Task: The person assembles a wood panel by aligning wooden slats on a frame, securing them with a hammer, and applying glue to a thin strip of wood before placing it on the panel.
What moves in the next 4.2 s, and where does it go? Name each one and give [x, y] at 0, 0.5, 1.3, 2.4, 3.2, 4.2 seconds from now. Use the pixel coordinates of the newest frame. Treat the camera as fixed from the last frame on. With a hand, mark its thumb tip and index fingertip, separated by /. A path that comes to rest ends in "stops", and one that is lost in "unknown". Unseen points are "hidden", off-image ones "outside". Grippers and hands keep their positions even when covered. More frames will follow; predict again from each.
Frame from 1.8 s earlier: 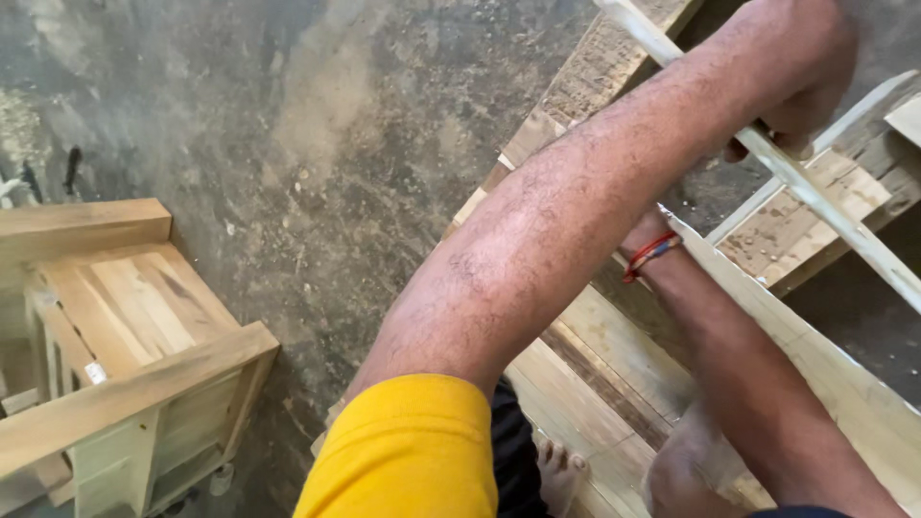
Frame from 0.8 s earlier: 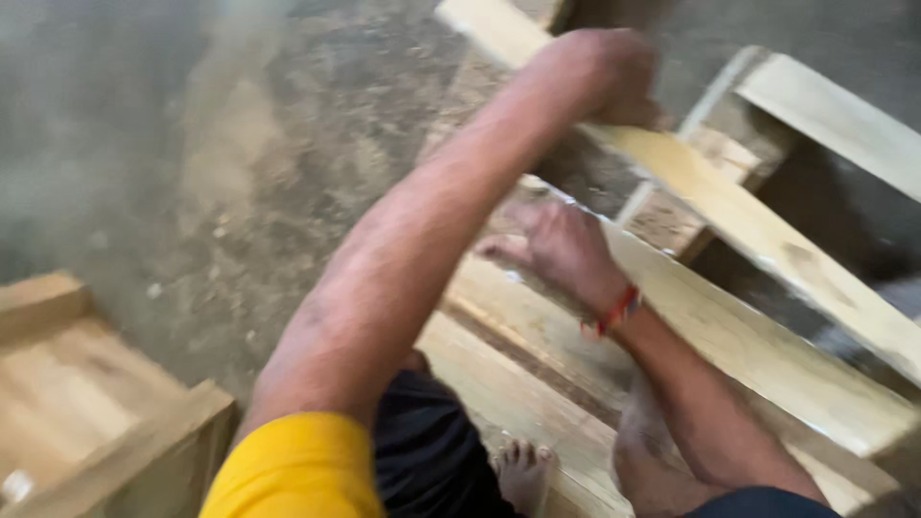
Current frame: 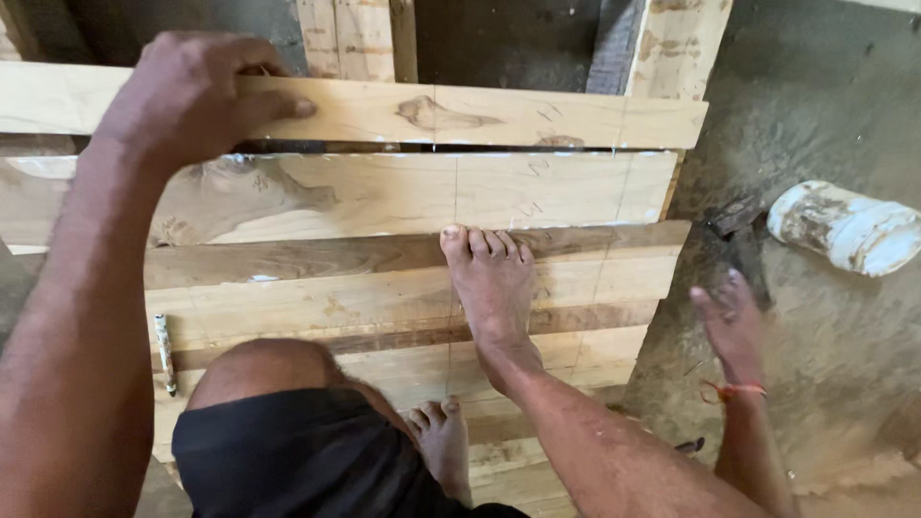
pale wooden slat with a dark knot: [345, 111] [361, 89] [340, 115] [366, 111] [401, 111] [385, 113]
dark iron hammer: [741, 252] [741, 252] [727, 276] [826, 196] [796, 129] [683, 79]
left hand: [305, 104]/[277, 74] [314, 90]/[288, 51] [315, 122]/[259, 85] [374, 81]/[332, 41] [550, 122]/[523, 88] [538, 124]/[507, 92]
right hand: [523, 251]/[527, 241] [456, 242]/[457, 236] [714, 272]/[725, 276] [858, 173]/[832, 192] [813, 107]/[781, 148] [714, 91]/[692, 57]

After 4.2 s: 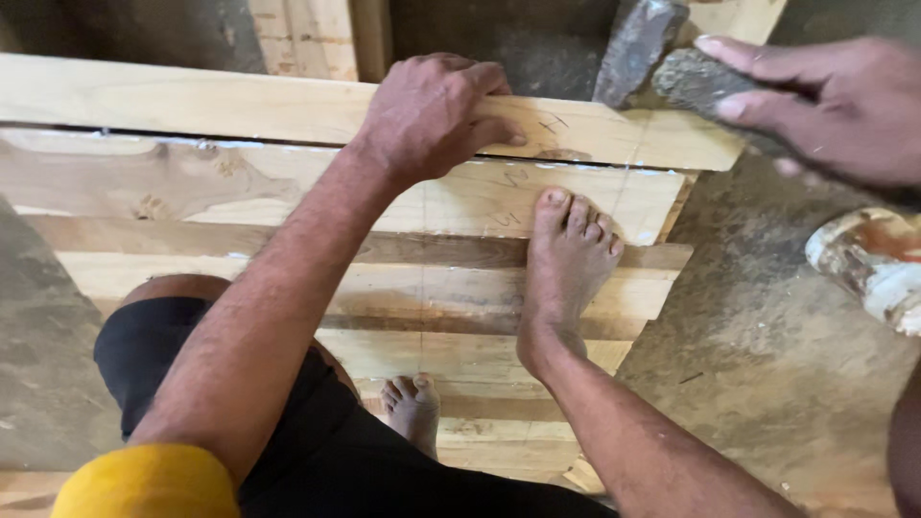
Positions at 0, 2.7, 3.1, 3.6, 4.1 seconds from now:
pale wooden slat with a dark knot: [350, 112] hidden [319, 111] [320, 118] [320, 118]
dark iron hammer: [712, 89] hidden [380, 19] outside [405, 51]
right hand: [745, 112]/[731, 60] [517, 195]/[535, 210] [523, 176]/[536, 184] [530, 140]/[540, 146] [546, 129]/[554, 132]

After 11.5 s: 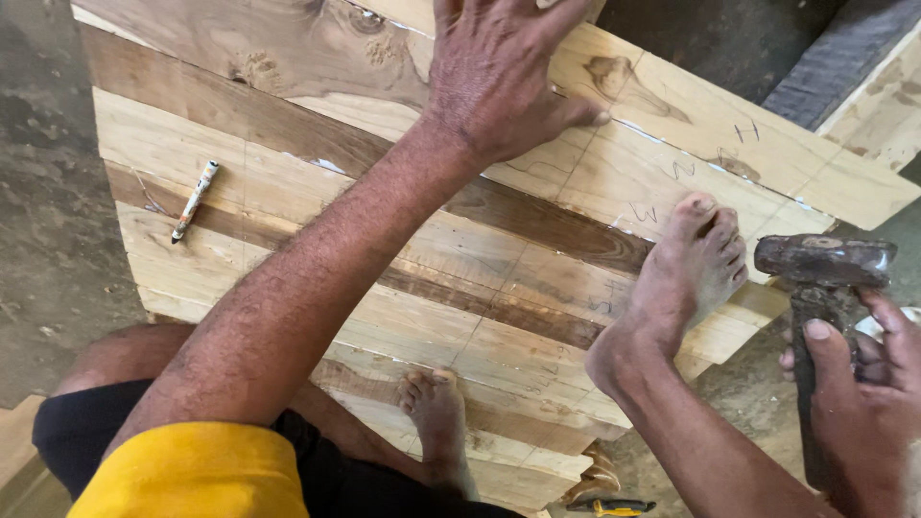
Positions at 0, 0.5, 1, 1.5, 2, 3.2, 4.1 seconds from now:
dark iron hammer: [823, 317] [904, 312] [840, 371] [778, 361] [753, 334] stops
right hand: [817, 327]/[848, 302] [897, 317]/outside [838, 361]/[843, 341] [789, 340]/[787, 331] [777, 356]/[788, 347] [886, 459]/[891, 449] [686, 227]/[665, 232]

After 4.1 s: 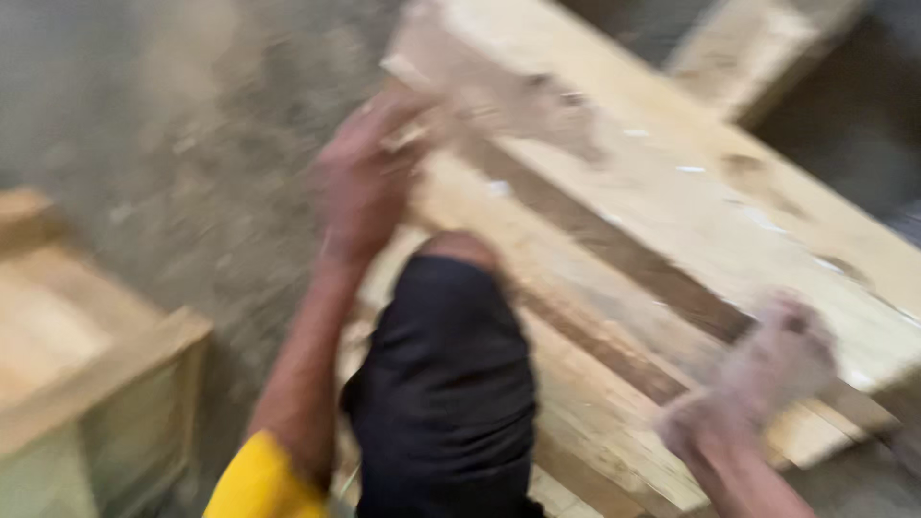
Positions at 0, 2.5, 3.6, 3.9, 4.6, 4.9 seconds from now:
long thin plain wood strip: hidden [809, 141] [829, 311] [840, 375] [869, 455] [879, 457]
left hand: [441, 165]/[430, 136] [701, 128]/[709, 89] [715, 312]/[705, 270] [696, 340]/[686, 295] [711, 363]/[733, 334] [723, 364]/[750, 337]
right hand: [781, 301]/[759, 305] outside outside outside outside outside

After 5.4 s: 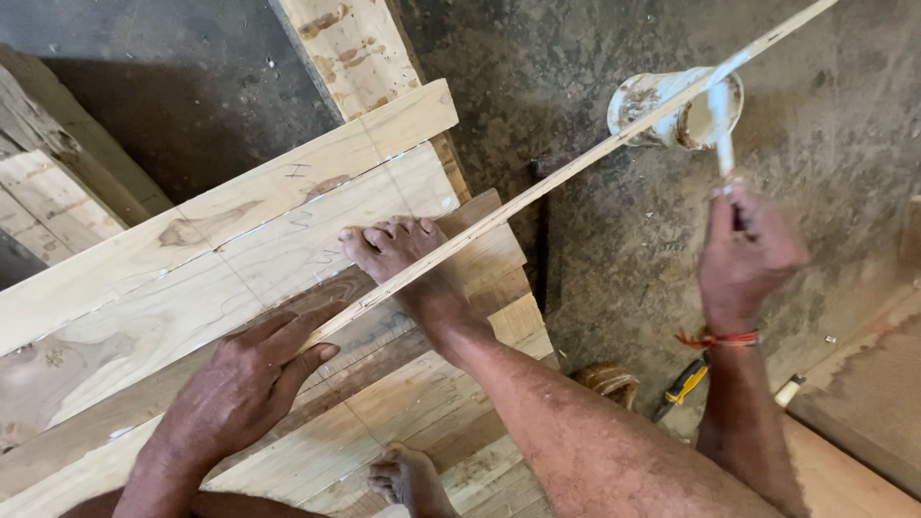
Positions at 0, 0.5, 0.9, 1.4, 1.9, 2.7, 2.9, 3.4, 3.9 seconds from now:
long thin plain wood strip: [568, 170] [554, 159] [551, 156] [538, 157] [531, 160] [524, 159] [531, 160] [495, 140] [459, 139]
small glue brush: [722, 137] [707, 139] [687, 140] [671, 129] [635, 126] [625, 134] [618, 162] [727, 130] hidden
left hand: [331, 351]/[332, 304] [327, 344]/[330, 289] [323, 345]/[326, 294] [321, 346]/[323, 291] [315, 348]/[319, 295] [318, 340]/[320, 288] [325, 340]/[326, 289] [322, 325]/[320, 274] [303, 336]/[297, 287]
right hand: [726, 193]/[729, 189] [710, 194]/[715, 190] [699, 202]/[697, 199] [683, 195]/[687, 190] [662, 177]/[662, 172] [644, 186]/[649, 199] [623, 216]/[633, 229] [747, 179]/[750, 178] [708, 121]/[709, 118]

